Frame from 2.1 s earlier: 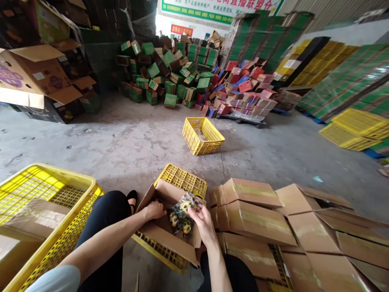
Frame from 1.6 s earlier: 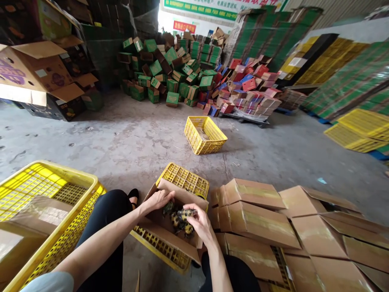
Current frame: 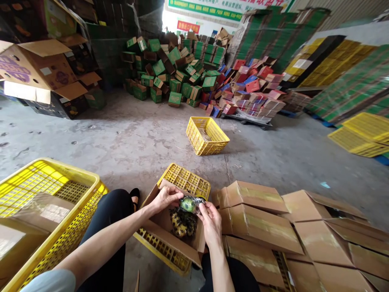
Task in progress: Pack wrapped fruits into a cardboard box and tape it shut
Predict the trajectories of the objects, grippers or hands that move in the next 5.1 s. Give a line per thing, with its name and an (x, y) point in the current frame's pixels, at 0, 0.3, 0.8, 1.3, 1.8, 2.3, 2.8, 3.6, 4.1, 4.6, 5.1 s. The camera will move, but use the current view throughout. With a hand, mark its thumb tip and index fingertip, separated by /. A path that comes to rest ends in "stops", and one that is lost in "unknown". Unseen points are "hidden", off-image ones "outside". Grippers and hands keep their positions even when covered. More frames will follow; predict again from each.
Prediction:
green fruit in clear printed wrapper: (190, 204) (188, 202) (188, 203) (187, 199) (179, 207) (175, 215) (178, 218) (178, 206) (172, 209) (164, 218) (164, 241)
left hand: (184, 194)/(181, 197) (182, 189)/(178, 193) (180, 185)/(187, 197) (182, 196)/(180, 194) (172, 210)/(177, 194) (169, 206)/(169, 203) (170, 203)/(172, 202) (170, 196)/(175, 198) (169, 204)/(171, 198) (160, 212)/(164, 204) (157, 240)/(164, 221)
right hand: (200, 203)/(200, 204) (201, 203)/(200, 204) (201, 204)/(200, 204) (199, 205)/(198, 201) (190, 211)/(194, 196) (187, 221)/(186, 210) (191, 218)/(190, 211) (188, 214)/(187, 202) (179, 217)/(179, 203) (171, 227)/(171, 210) (173, 252)/(174, 230)

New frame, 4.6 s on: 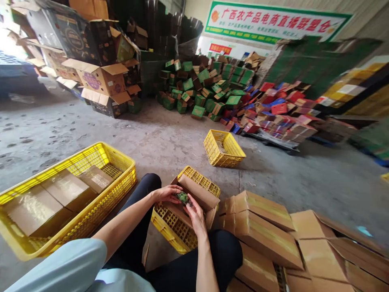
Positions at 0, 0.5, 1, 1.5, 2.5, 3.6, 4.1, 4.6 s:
green fruit in clear printed wrapper: (183, 198) (182, 210) (185, 208) (182, 209) (184, 210) (183, 213) stops
open brown cardboard box: (190, 204) (190, 204) (190, 204) (190, 204) (183, 221) stops
left hand: (182, 192)/(183, 190) (179, 206)/(183, 200) (180, 202)/(185, 196) (175, 209)/(179, 200) (179, 208)/(182, 201) (182, 199)/(184, 205) (176, 206)/(178, 204) (177, 208)/(179, 205)
right hand: (188, 203)/(189, 194) (189, 217)/(190, 207) (190, 216)/(190, 208) (182, 220)/(191, 208) (193, 218)/(194, 210) (193, 217)/(191, 212) (190, 217)/(186, 210) (192, 215)/(186, 214)

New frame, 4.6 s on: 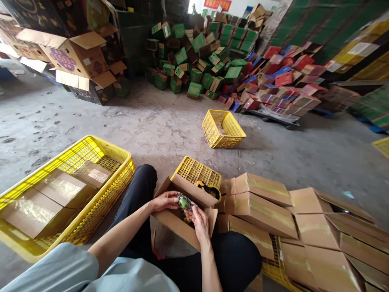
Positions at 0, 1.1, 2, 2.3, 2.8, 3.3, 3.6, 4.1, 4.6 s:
right hand: (195, 206)/(189, 203) (191, 209)/(189, 202) (193, 207)/(190, 200) (189, 208)/(187, 203) (190, 207)/(187, 204) (185, 211)/(183, 204) (190, 207)/(188, 200) (188, 210)/(189, 201) (192, 206)/(189, 199)

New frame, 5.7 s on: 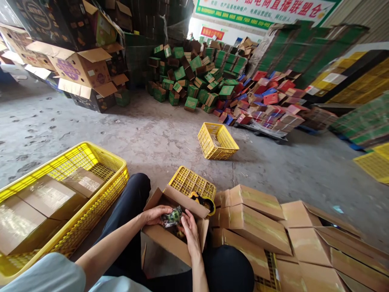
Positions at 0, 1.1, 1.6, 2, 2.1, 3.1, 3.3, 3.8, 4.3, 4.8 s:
left hand: (173, 211)/(174, 214) (171, 219)/(174, 212) (172, 216)/(175, 210) (172, 215)/(174, 213) (172, 215)/(173, 213) (171, 215)/(173, 211) (171, 218)/(174, 208) (172, 207)/(176, 208) (172, 213)/(173, 210) (172, 212)/(175, 205)

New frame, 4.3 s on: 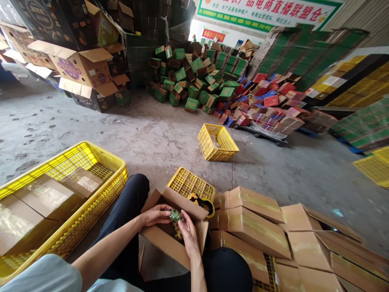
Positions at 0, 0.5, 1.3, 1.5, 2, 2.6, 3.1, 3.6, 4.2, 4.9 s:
right hand: (181, 220)/(182, 210) (179, 223)/(180, 214) (182, 219)/(180, 214) (184, 218)/(182, 214) (180, 222)/(177, 219) (180, 220)/(177, 216) (182, 220)/(178, 214) (184, 218)/(180, 213) (181, 219)/(178, 214) (176, 223)/(177, 215)

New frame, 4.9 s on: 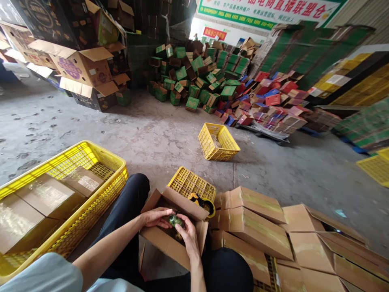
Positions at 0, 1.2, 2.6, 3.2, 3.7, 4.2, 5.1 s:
right hand: (177, 223)/(177, 215) (182, 220)/(181, 212) stops

